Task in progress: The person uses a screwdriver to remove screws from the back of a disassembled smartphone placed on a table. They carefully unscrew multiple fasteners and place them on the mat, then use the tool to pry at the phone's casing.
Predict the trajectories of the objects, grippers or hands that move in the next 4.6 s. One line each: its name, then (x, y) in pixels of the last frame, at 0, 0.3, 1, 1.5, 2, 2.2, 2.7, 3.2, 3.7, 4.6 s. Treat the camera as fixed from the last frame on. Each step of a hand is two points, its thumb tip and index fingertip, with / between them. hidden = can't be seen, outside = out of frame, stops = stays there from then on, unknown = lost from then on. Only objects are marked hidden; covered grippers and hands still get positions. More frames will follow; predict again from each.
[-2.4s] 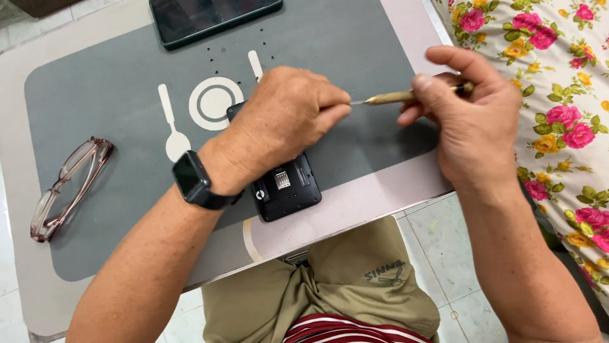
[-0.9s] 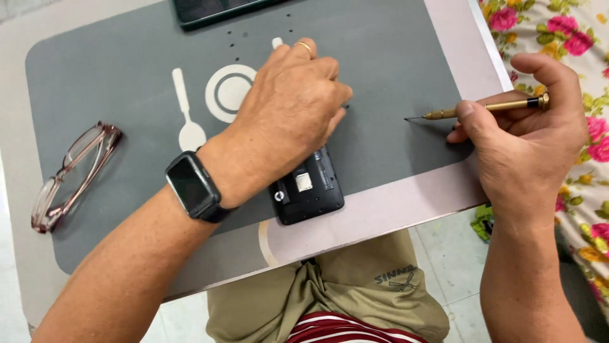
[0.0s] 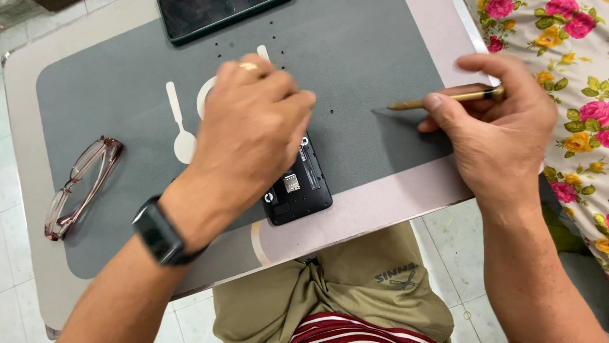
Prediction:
gold precision screwdriver: (440, 100) (402, 74) (390, 79) (393, 77) (379, 140) (354, 177) (342, 193) (344, 193) (342, 197) (339, 197)
tiny black screw: (332, 111) (332, 111) (332, 111) (331, 108) (315, 162) (292, 200) hidden hidden hidden hidden
left hand: (297, 104)/(286, 124) (214, 199)/(215, 197) (206, 215)/(208, 213) (207, 216)/(208, 214) (201, 216)/(204, 218) (198, 219)/(202, 224) (203, 222)/(201, 223) stops
right hand: (431, 96)/(454, 69) (405, 64)/(414, 71) (388, 72)/(406, 70) (392, 70)/(408, 69) (387, 141)/(402, 130) (357, 177)/(369, 166) (345, 193)/(356, 184) (346, 194)/(359, 186) (344, 199)/(356, 192) (340, 194)/(352, 192)

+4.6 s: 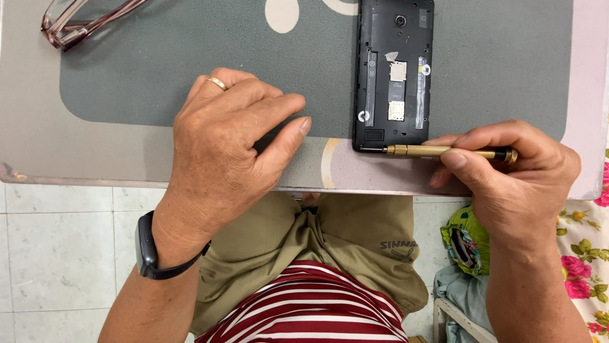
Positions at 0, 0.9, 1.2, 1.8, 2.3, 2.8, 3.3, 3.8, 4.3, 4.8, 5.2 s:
gold precision screwdriver: (440, 152) (440, 151) (440, 151) (445, 148) (442, 150) (439, 155) (444, 155) (439, 154) (434, 154) (525, 84) (543, 81)
tiny black screw: hidden hidden hidden hidden hidden hidden hidden hidden hidden (462, 51) (473, 45)
left hand: (300, 113)/(297, 116) (300, 113)/(298, 115) (301, 114)/(297, 114) (300, 114)/(296, 114) (301, 115)/(295, 113) (302, 116)/(296, 113) (301, 117)/(296, 113) (301, 115)/(297, 112) (303, 115)/(297, 114) (322, 113)/(321, 96) (453, 68)/(439, 48)
right hand: (444, 149)/(459, 151) (445, 147)/(458, 151) (445, 146)/(457, 149) (457, 139)/(465, 145) (449, 142)/(460, 147) (446, 148)/(456, 151) (454, 150)/(464, 154) (448, 149)/(457, 155) (436, 156)/(452, 150) (541, 85)/(539, 87) (564, 76)/(547, 83)

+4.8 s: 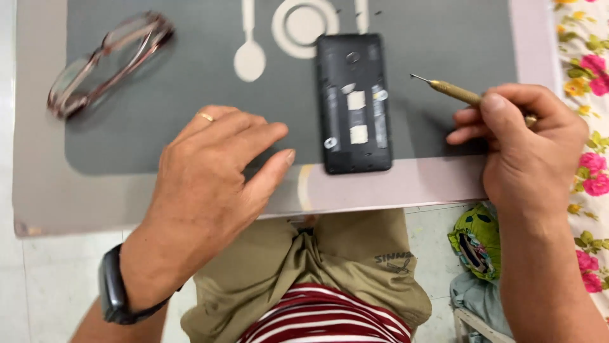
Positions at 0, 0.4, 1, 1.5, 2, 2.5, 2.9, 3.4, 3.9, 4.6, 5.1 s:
gold precision screwdriver: (471, 98) (485, 94) (547, 86) (551, 80) (558, 106) (521, 106) (495, 101) (492, 97) (498, 118) (400, 203) (391, 201)
tiny black screw: (412, 75) (422, 69) (424, 70) (426, 72) (426, 72) (426, 72) (426, 72) (428, 70) (422, 92) hidden hidden
left hand: (288, 148)/(285, 133) (409, 90)/(391, 76) (423, 77)/(397, 70) (336, 25)/(319, 49) (307, 78)/(304, 82) (307, 77)/(305, 81) (309, 78)/(306, 80) (310, 78)/(307, 79) (305, 79)/(303, 85) (305, 81)/(288, 100) (314, 83)/(291, 100)
right hand: (484, 97)/(484, 100) (502, 88)/(490, 95) (557, 62)/(543, 86) (522, 90)/(563, 36) (543, 108)/(569, 97) (530, 109)/(544, 108) (502, 98)/(511, 103) (501, 95)/(508, 99) (510, 124)/(528, 118) (397, 208)/(411, 190) (388, 206)/(391, 193)

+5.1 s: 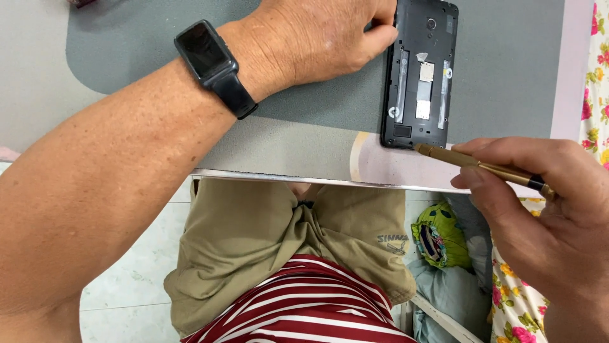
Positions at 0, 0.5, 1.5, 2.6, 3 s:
gold precision screwdriver: (474, 165) (468, 166) (455, 166) (475, 115) (473, 117)
left hand: (386, 27)/(354, 41) (385, 25)/(356, 40) (383, 24)/(353, 40) (371, 132)/(405, 105) (356, 128)/(403, 113)
right hand: (469, 170)/(477, 156) (465, 172)/(469, 154) (456, 177)/(449, 154) (463, 114)/(452, 98) (461, 123)/(442, 86)

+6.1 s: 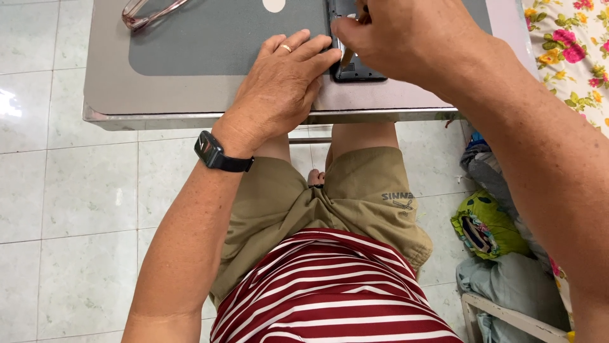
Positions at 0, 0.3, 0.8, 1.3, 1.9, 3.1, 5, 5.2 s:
gold precision screwdriver: (350, 50) (349, 52) (351, 52) (349, 54) (351, 53) (361, 37) (356, 43) (359, 39)
right hand: (354, 29)/(384, 23) (355, 27)/(363, 11) (361, 26)/(393, 28) (360, 24)/(384, 19) (368, 29)/(364, 16) (365, 30)/(382, 31) (361, 28)/(379, 25) (354, 32)/(379, 20)

